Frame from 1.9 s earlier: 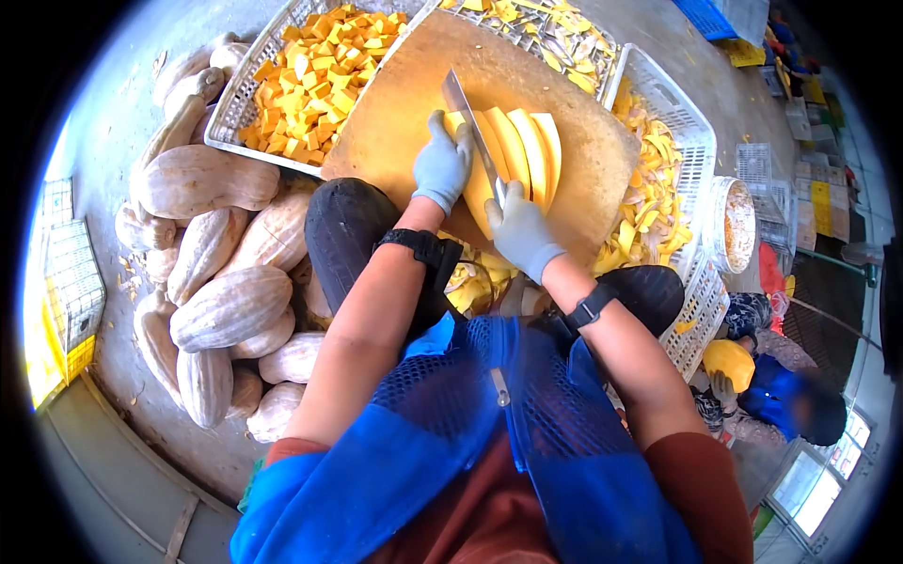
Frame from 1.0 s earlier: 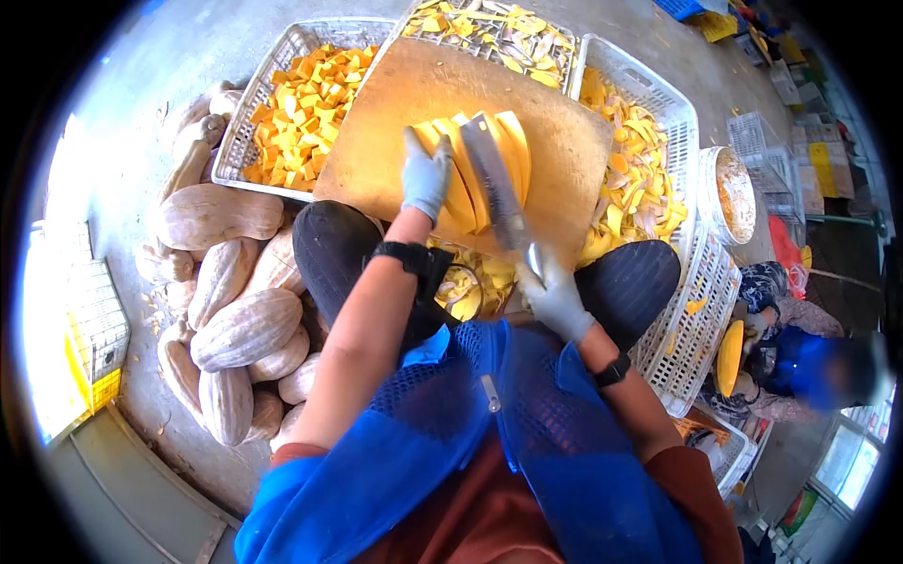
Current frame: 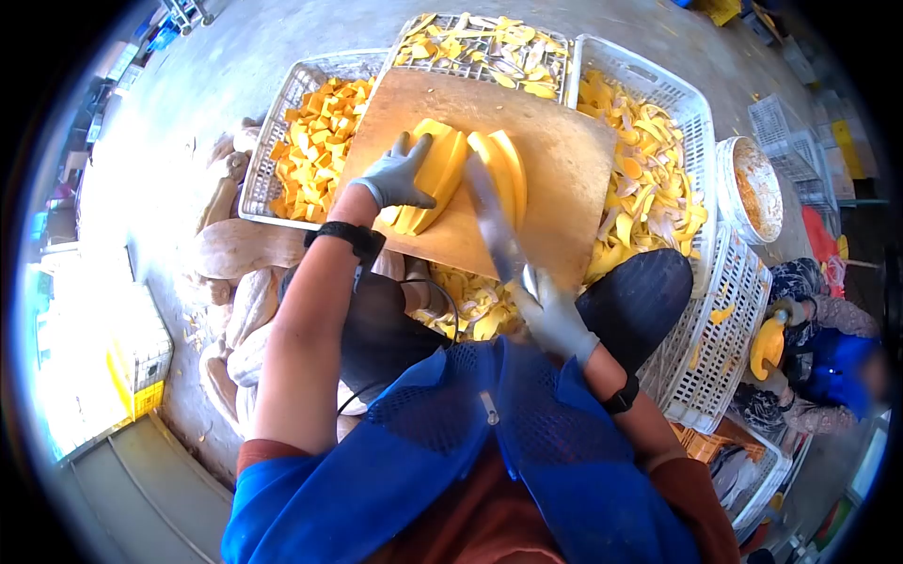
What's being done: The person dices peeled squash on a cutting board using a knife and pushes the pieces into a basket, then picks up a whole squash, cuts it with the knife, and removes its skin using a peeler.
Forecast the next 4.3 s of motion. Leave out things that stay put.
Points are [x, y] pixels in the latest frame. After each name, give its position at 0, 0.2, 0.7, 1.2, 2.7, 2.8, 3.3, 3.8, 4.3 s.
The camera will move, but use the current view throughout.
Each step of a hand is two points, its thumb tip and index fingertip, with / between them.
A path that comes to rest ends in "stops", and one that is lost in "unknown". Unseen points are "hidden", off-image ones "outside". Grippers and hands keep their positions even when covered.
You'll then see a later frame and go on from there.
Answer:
cleaver knife: [494, 223] [506, 221] [488, 144] [446, 122] [380, 187] [383, 183] [379, 189] [463, 141] [456, 89]
large bunch of squash strips: [427, 175] [435, 162] [429, 165] [419, 168] [400, 185] [400, 184] [400, 180] [404, 161] [319, 125]
left hand: [434, 205]/[425, 132] [451, 203]/[424, 140] [419, 203]/[422, 136] [417, 208]/[382, 152] [396, 223]/[358, 191] [397, 221]/[361, 190] [393, 220]/[354, 194] [453, 200]/[427, 160] [364, 136]/[345, 110]
right hand: [516, 288]/[527, 280] [527, 280]/[536, 276] [509, 197]/[523, 190] [462, 181]/[475, 174] [413, 234]/[432, 220] [415, 226]/[432, 216] [412, 238]/[427, 232] [463, 198]/[476, 194] [475, 150]/[481, 149]

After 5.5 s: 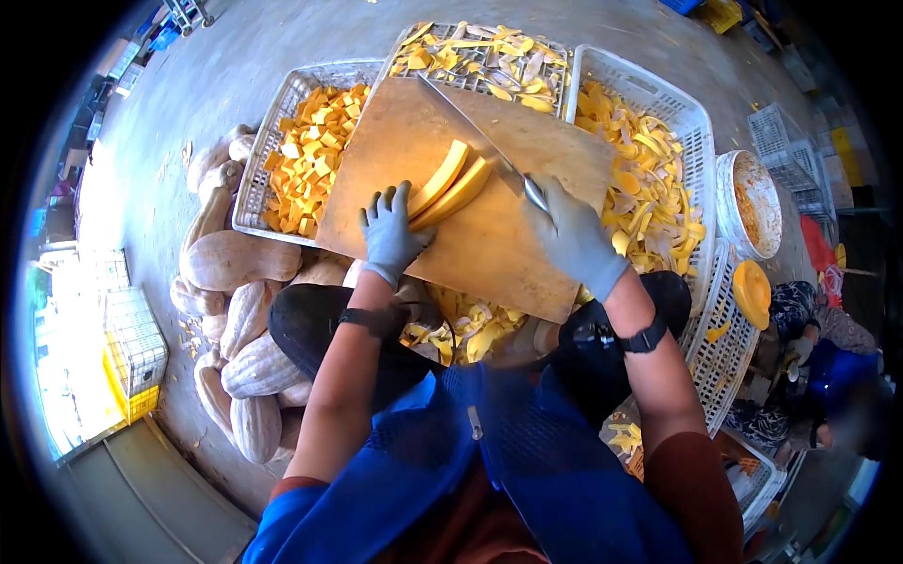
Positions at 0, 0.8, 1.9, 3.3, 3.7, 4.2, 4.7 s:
cleaver knife: [477, 138] [453, 166] [407, 200] [504, 217] stops
peeled squash half: [752, 293] [752, 293] [752, 293] [752, 293] [758, 294] [719, 235] [431, 229]
left hand: [426, 229]/[404, 182] [414, 231]/[405, 197] [395, 237]/[378, 214] [344, 210]/[325, 213] [344, 199]/[324, 186] [457, 229]/[459, 218] [438, 219]/[403, 190]
right hand: [528, 206]/[536, 189] [483, 230]/[499, 225] [433, 261]/[447, 258] [523, 284]/[526, 267] [728, 277]/[736, 273] [728, 242]/[726, 231] [503, 286]/[516, 247]

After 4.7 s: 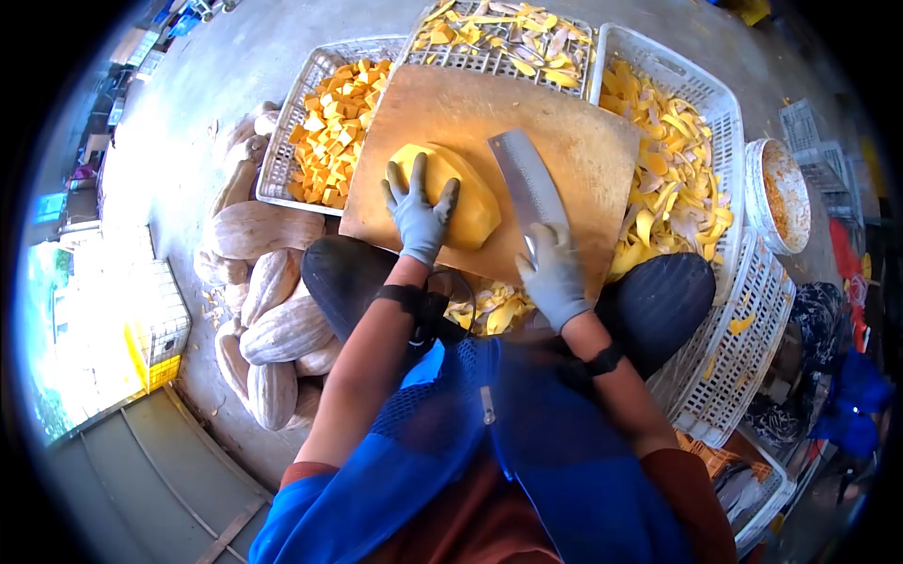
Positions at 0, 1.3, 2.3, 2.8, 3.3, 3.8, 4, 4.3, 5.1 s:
cleaver knife: [531, 188] [509, 163] [514, 183] [487, 174] [499, 229] [497, 198] [514, 192] [482, 163] [492, 196]
peeled squash half: [449, 195] [476, 189] [474, 199] [467, 192] [466, 199] [452, 201] [460, 195] stops
small bunch of squash strips: hidden hidden hidden hidden hidden [507, 188] [522, 180] [519, 170] [519, 170]
left hand: [457, 187]/[423, 158] [472, 168]/[453, 145] [455, 164]/[445, 144] [455, 164]/[441, 145] [457, 165]/[445, 146] [468, 191]/[416, 167] [473, 180]/[420, 159] [451, 163]/[419, 153] [451, 165]/[420, 154]
right hand: [521, 256]/[536, 217] [537, 218]/[545, 221] [526, 258]/[539, 258] [500, 232]/[516, 233] [503, 292]/[520, 288] [507, 255]/[521, 252] [519, 255]/[532, 252] [497, 217]/[508, 201] [500, 245]/[515, 238]

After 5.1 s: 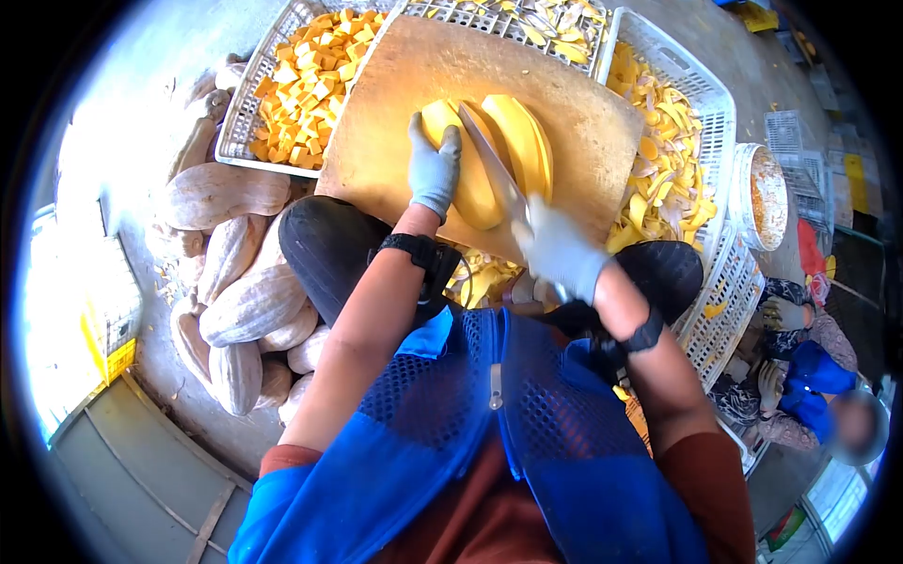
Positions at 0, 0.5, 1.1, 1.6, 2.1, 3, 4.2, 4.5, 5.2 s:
cleaver knife: [494, 166] [486, 158] [431, 137] [419, 130] [426, 130] [523, 196] [477, 93] [451, 104] [399, 124]
peeled squash half: [466, 164] [449, 168] [446, 164] [449, 168] [453, 155] [465, 150] [417, 134] stops
left hand: [454, 129]/[416, 114] [414, 132]/[408, 116] [413, 131]/[392, 122] [427, 135]/[400, 126] [438, 148]/[403, 134] [510, 189]/[435, 151] [408, 176]/[383, 128] [406, 172]/[386, 127] [406, 178]/[366, 128]
right hand: [511, 223]/[523, 215] [509, 227]/[523, 219] [462, 197]/[481, 183] [442, 174]/[459, 170] [452, 184]/[466, 175] [537, 263]/[549, 245] [505, 141]/[511, 134] [477, 152]/[488, 147] [428, 170]/[447, 162]

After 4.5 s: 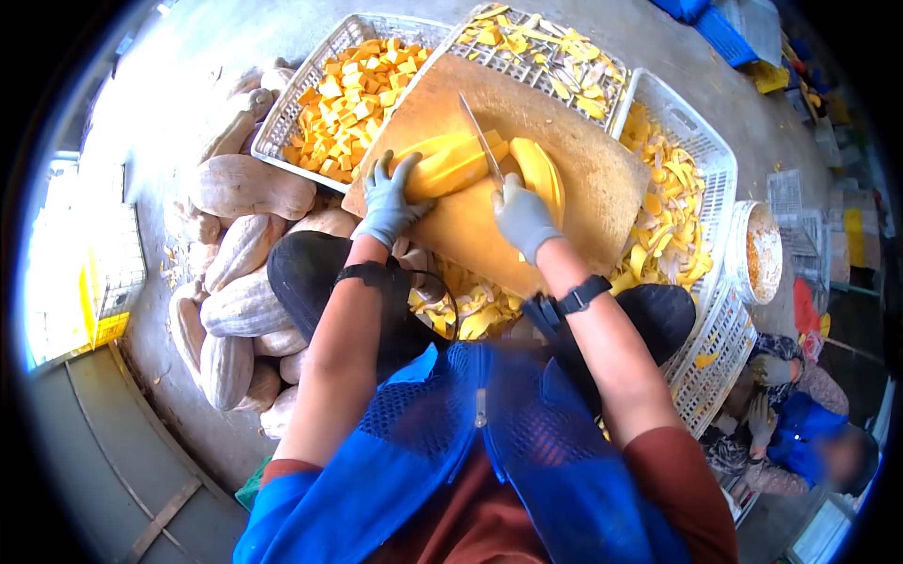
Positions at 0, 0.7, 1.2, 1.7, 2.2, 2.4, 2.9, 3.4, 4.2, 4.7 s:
cleaver knife: [481, 140] [434, 150] [408, 155] [400, 165] [477, 137] [416, 97] [575, 220] [557, 201] [486, 141] [462, 150]
peeled squash half: [446, 165] [442, 166] [434, 169] [436, 162] [427, 142] [366, 78] hidden hidden hidden hidden
small bunch of squash strips: [543, 179] [543, 179] [543, 179] [543, 179] [543, 179] [543, 179] [538, 183] [477, 165] [471, 167] [470, 166]
left hand: [431, 197]/[420, 152] [430, 203]/[402, 149] [409, 201]/[378, 163] [406, 205]/[373, 174] [454, 174]/[424, 132] [388, 103]/[355, 80] [561, 225]/[522, 171] [464, 188]/[481, 134] [451, 201]/[437, 152] [444, 202]/[425, 156]
right hand: [499, 187]/[508, 184] [454, 195]/[471, 192] [429, 200]/[444, 198] [425, 214]/[441, 209] [465, 180]/[474, 175] [436, 137]/[438, 137] [572, 276]/[578, 270] [564, 268]/[572, 260] [502, 191]/[514, 192] [485, 199]/[498, 197]

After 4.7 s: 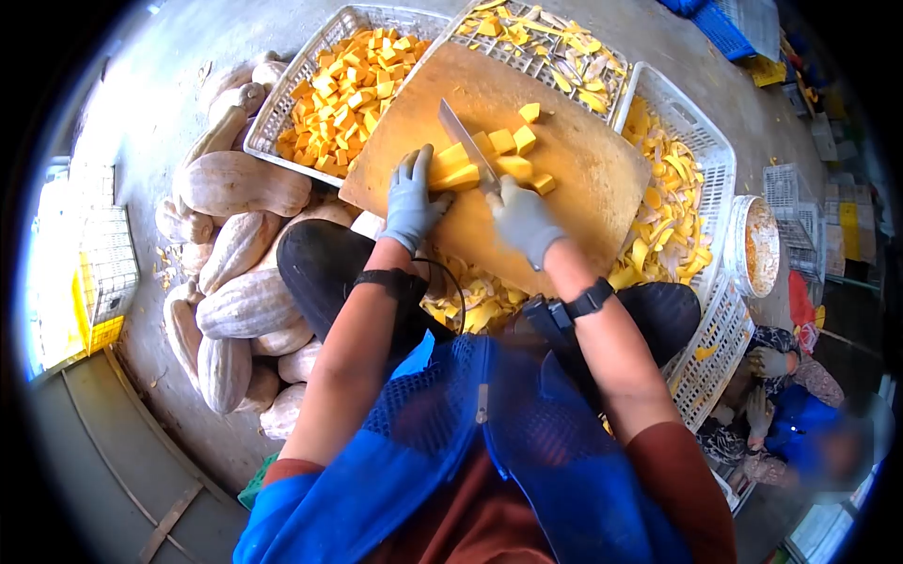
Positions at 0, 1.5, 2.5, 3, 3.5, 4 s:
cleaver knife: [467, 145] [474, 106] [573, 183] [591, 180] [573, 145] [583, 171]
small bunch of squash strips: [473, 161] [430, 107] hidden hidden hidden hidden
left hand: [447, 197]/[427, 150] [441, 132]/[425, 92] [377, 157]/[351, 156] [169, 314]/[166, 296] [239, 367]/[243, 363] [249, 318]/[237, 315]
right hand: [491, 195]/[503, 193] [454, 124]/[459, 129] [556, 242]/[570, 209] [571, 239]/[586, 207] [527, 184]/[528, 162] [262, 300]/[257, 287]

